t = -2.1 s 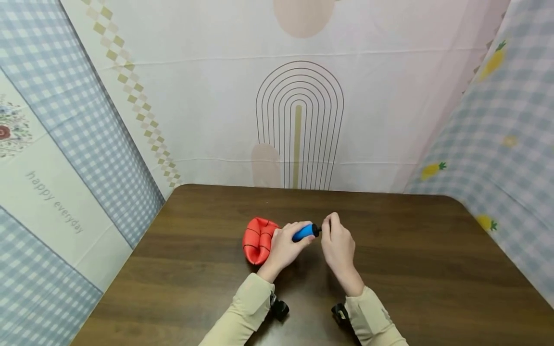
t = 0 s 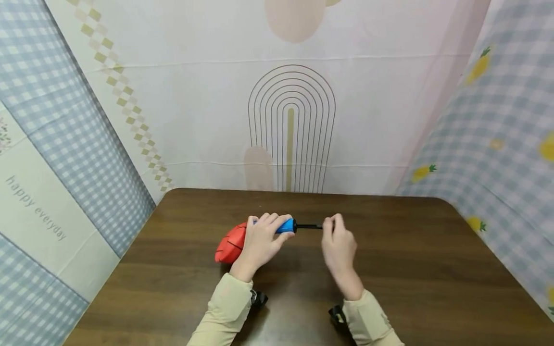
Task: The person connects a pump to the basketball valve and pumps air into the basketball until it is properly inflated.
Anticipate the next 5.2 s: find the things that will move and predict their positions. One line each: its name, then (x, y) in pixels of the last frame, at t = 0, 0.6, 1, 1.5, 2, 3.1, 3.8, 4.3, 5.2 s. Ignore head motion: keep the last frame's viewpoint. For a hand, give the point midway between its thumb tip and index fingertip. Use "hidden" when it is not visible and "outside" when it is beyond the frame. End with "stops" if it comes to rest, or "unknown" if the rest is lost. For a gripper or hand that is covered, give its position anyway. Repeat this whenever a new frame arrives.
right hand: (331, 222) (329, 219) (318, 225) (335, 217) (321, 225) (329, 216) (330, 216) (323, 220) (332, 214)

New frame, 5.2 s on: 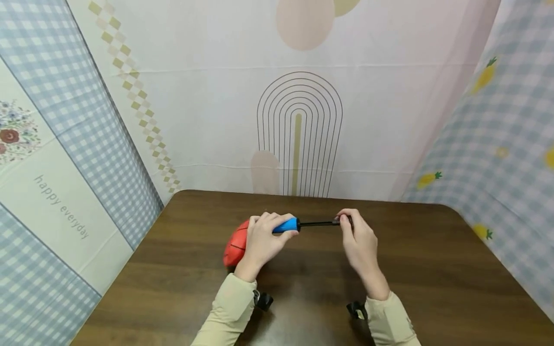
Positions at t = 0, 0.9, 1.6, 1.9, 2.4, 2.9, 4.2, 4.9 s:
blue and black hand pump: (287, 225) (293, 231) (290, 230) (299, 235) (295, 234) (290, 230) (290, 225) (285, 224)
right hand: (338, 216) (334, 216) (340, 219) (322, 225) (327, 227) unknown

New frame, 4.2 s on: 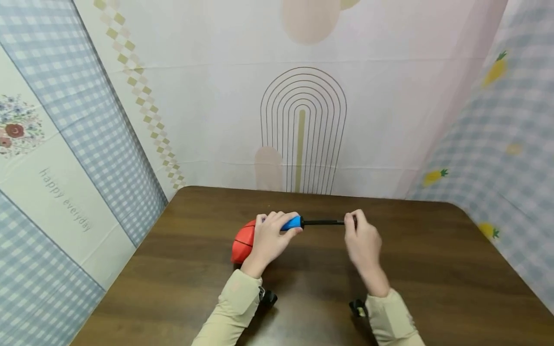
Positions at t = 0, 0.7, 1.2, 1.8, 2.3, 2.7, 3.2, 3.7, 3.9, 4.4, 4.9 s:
small red basketball: (244, 242) (241, 242) (249, 242) (257, 243) (247, 241) (250, 243) (237, 246) (229, 243) (231, 242) (237, 243) (238, 235)
blue and black hand pump: (291, 223) (287, 223) (298, 226) (300, 232) (294, 222) (301, 229) (293, 232) (282, 231) (284, 231) (291, 235) (289, 223)
left hand: (304, 222) (302, 223) (309, 225) (312, 228) (307, 221) (312, 228) (305, 232) (284, 228) (295, 235) (302, 237) (300, 225)

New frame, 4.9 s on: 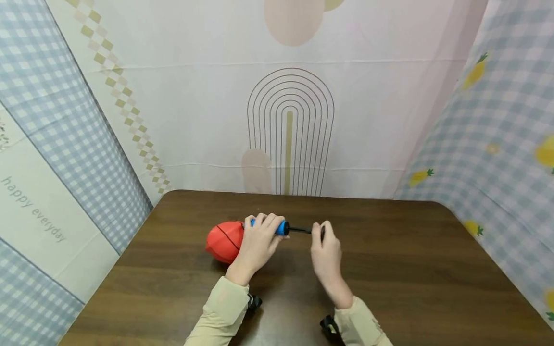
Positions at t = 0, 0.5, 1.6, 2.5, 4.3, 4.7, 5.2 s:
small red basketball: (226, 241) (225, 240) (230, 241) (240, 243) (227, 237) (233, 238) (229, 235)
blue and black hand pump: (278, 227) (274, 226) (281, 230) (284, 237) (271, 228) (280, 233) (264, 233)
left hand: (289, 229) (289, 228) (294, 231) (298, 238) (287, 229) (292, 234) (279, 234)
right hand: (319, 231) (323, 227) (309, 229) (303, 234) (323, 227) (309, 230) (312, 233)

